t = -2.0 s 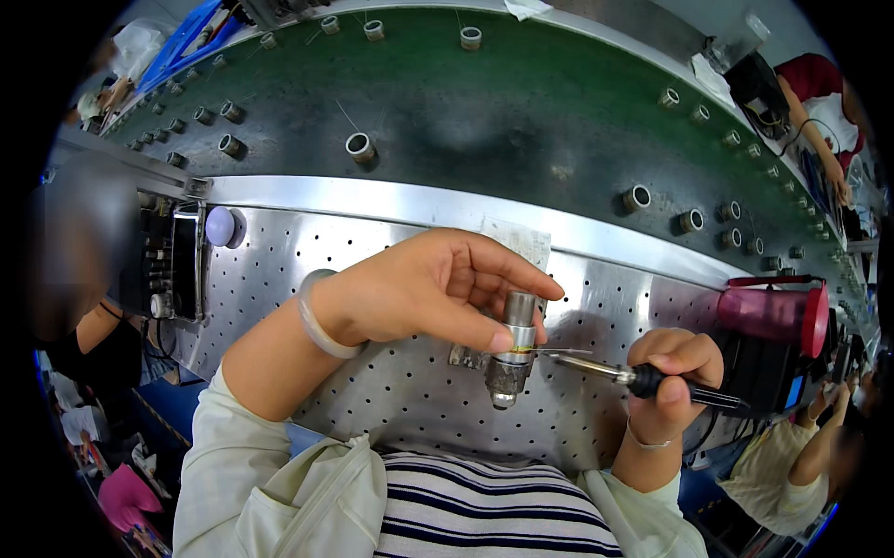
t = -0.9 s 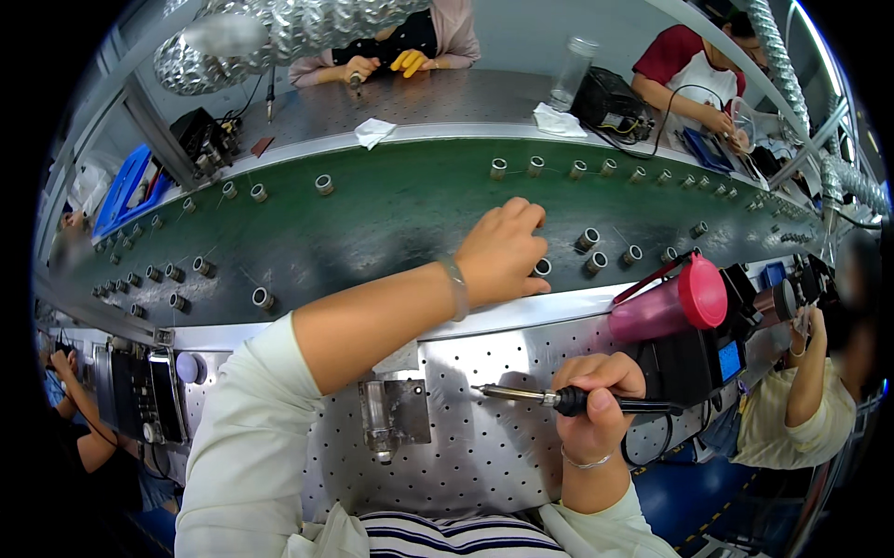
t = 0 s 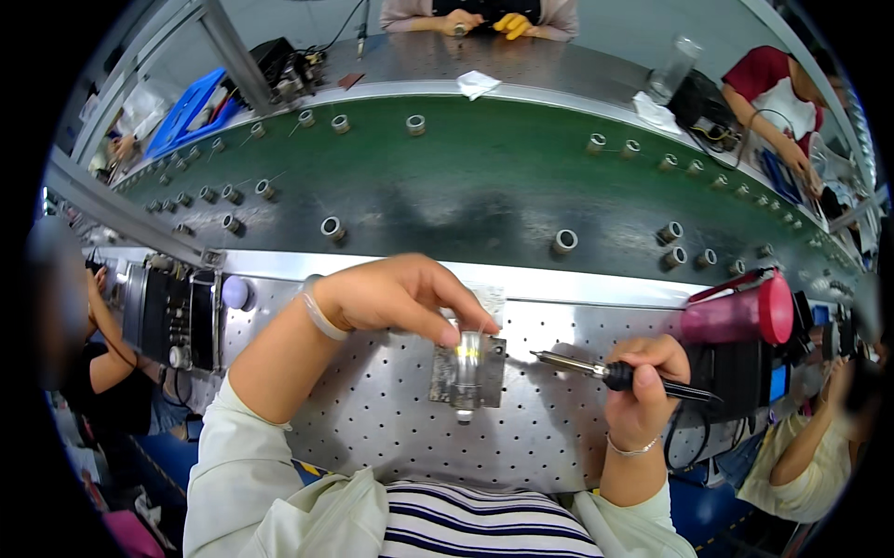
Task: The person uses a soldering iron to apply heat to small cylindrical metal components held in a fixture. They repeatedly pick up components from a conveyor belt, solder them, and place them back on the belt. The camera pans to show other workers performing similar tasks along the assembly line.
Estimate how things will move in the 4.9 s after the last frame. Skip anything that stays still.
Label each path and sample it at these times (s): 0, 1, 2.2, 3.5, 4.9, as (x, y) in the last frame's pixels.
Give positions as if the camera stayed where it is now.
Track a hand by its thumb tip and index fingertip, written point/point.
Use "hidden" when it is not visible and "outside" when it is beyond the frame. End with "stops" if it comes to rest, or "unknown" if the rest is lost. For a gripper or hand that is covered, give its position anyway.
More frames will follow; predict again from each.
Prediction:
black-handled soldering iron: (619, 377) (588, 384) (577, 395) (586, 388) (578, 396)
small metal cylinder with wire leads: (468, 346) (477, 371) stops
left hand: (458, 344)/(498, 315) (479, 370)/(511, 332) (463, 390)/(471, 366) (470, 368)/(505, 328) (476, 378)/(506, 324)
right hand: (641, 368)/(634, 365) (596, 393)/(601, 371) (584, 403)/(592, 378) (598, 390)/(602, 368) (578, 408)/(591, 380)

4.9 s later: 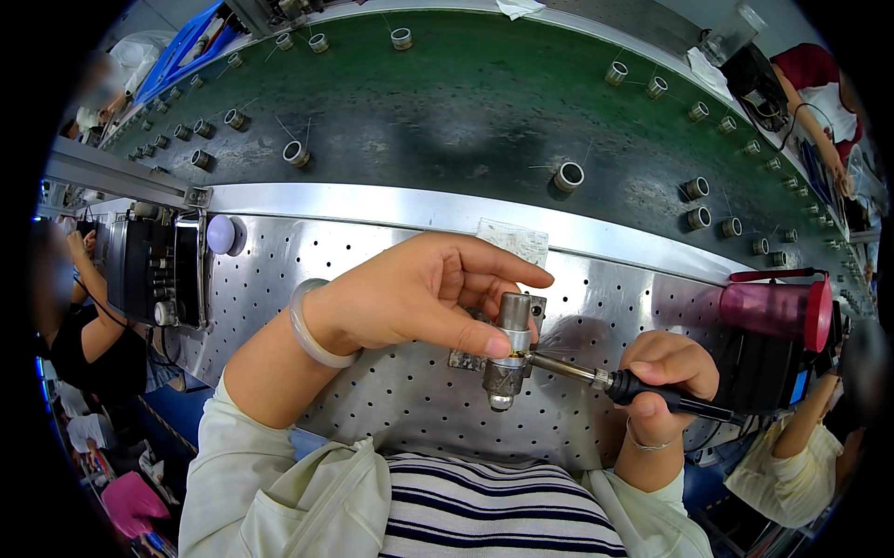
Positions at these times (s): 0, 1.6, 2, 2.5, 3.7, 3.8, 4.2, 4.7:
black-handled soldering iron: (624, 388) (653, 368) (650, 361) (658, 361) (627, 386) stops
small metal cylinder with wire leads: (513, 346) (251, 110) stops
small metal cylinder with wire leads: (694, 188) (701, 182) (704, 205) (514, 312) (518, 345) stops
left hand: (505, 359)/(543, 284) (667, 179)/(688, 168) (617, 188)/(630, 171) (500, 308)/(543, 281) (496, 368)/(503, 343) (498, 368)/(503, 346) (494, 368)/(503, 346) (506, 344)/(555, 295)
right hand: (623, 403)/(642, 370) (660, 368)/(666, 355) (656, 364)/(664, 353) (682, 356)/(678, 347) (637, 397)/(648, 366) (636, 395)/(649, 365) (632, 399)/(646, 362) (626, 395)/(643, 368)

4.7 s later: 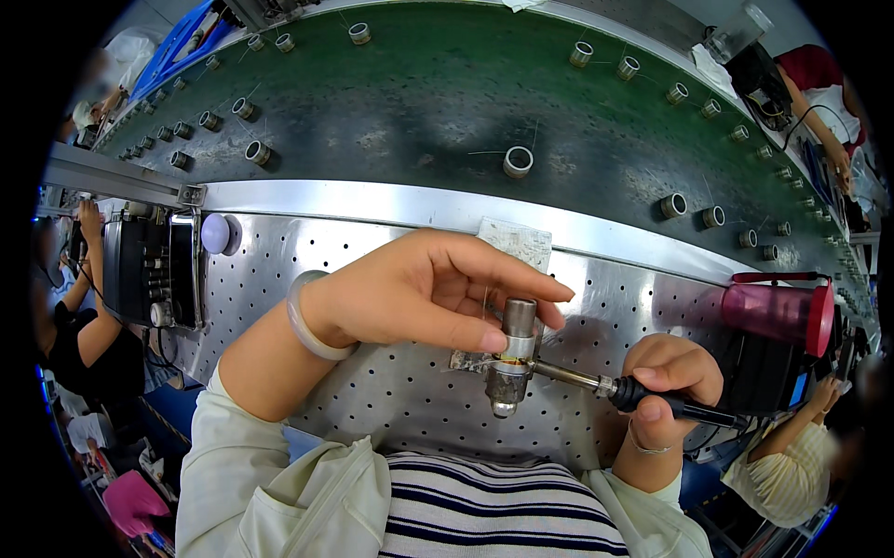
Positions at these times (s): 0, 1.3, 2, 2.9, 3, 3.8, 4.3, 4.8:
black-handled soldering iron: (627, 393) (632, 385) (642, 386) (636, 397) (636, 397) (629, 396) (630, 392) (667, 369)
small metal cylinder with wire leads: (515, 352) (517, 350) (519, 352) (521, 350) (521, 350) (522, 349) (521, 350) (513, 319)
left hand: (506, 352)/(557, 299) (505, 362)/(543, 297) (506, 359)/(548, 289) (511, 365)/(553, 286) (511, 365)/(554, 286) (514, 364)/(553, 286) (517, 362)/(555, 285) (503, 321)/(552, 248)
right hand: (629, 403)/(647, 374) (647, 396)/(655, 364) (667, 388)/(661, 365) (639, 409)/(653, 379) (641, 410)/(653, 376) (634, 406)/(649, 377) (637, 401)/(649, 375) (696, 371)/(687, 351)

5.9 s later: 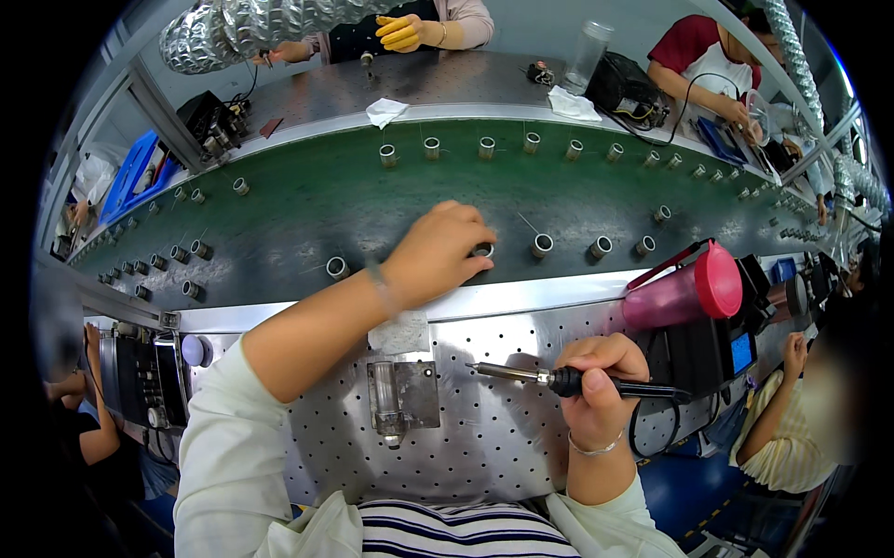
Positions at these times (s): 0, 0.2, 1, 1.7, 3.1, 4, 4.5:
black-handled soldering iron: (566, 381) (566, 386) (511, 409) (500, 412) (499, 414) (502, 400) (500, 404)
small metal cylinder with wire leads: (482, 254) (420, 332) (389, 394) (390, 394) (394, 393) stops
left hand: (483, 266)/(490, 242) (413, 334)/(431, 315) (401, 399)/(429, 346) (394, 406)/(406, 386) (396, 398)/(431, 339) (394, 398)/(425, 359) (392, 398)/(426, 357)
right hand: (587, 373)/(580, 367) (591, 374)/(581, 368) (522, 402)/(529, 392) (508, 416)/(517, 394) (500, 422)/(511, 397) (511, 399)/(520, 382) (505, 413)/(518, 384)

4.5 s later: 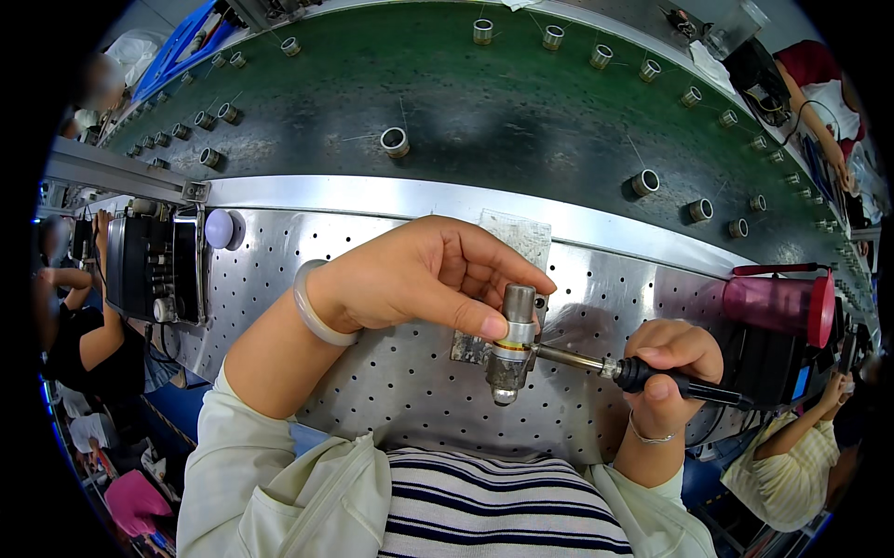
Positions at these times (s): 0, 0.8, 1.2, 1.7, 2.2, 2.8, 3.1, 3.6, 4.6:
black-handled soldering iron: (631, 374) (635, 383) (635, 378) (675, 350) (684, 364) (696, 362) (665, 343) (681, 355) (654, 381)
small metal cylinder with wire leads: (515, 336) (517, 337) (521, 334) (286, 73) (248, 99) stops
small metal cylinder with wire leads: (698, 211) (698, 211) (698, 211) (698, 211) (698, 211) (672, 191) (533, 286) (534, 345) (540, 345)
left hand: (503, 341)/(544, 288) (508, 354)/(549, 286) (515, 353)/(560, 284) (309, 80)/(303, 56) (557, 129)/(575, 93) (641, 221)/(644, 196) (477, 278)/(505, 245) (511, 319)/(554, 230) (527, 344)/(563, 276)
right hand: (640, 388)/(655, 353) (637, 396)/(654, 362) (642, 389)/(656, 359) (705, 352)/(692, 337) (705, 358)/(702, 354) (707, 357)/(708, 354) (680, 337)/(676, 338) (707, 348)/(698, 343) (668, 392)/(675, 367)

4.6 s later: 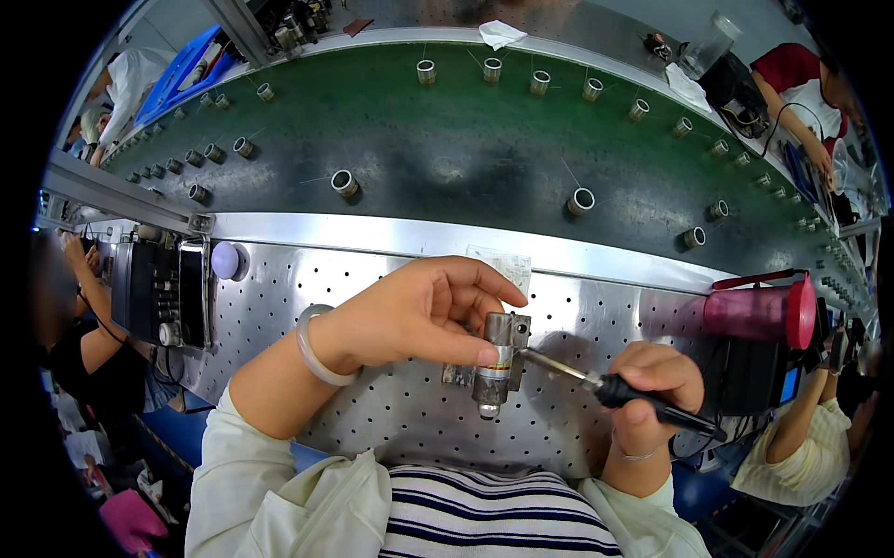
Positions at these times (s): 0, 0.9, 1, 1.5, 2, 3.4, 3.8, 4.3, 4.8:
left hand: (492, 362)/(526, 302) (491, 370)/(519, 346) (489, 370)/(512, 345) (486, 377)/(489, 358) (487, 380)/(494, 360) (491, 362)/(537, 295) (492, 367)/(528, 323) (495, 368)/(529, 320) (496, 367)/(532, 317)

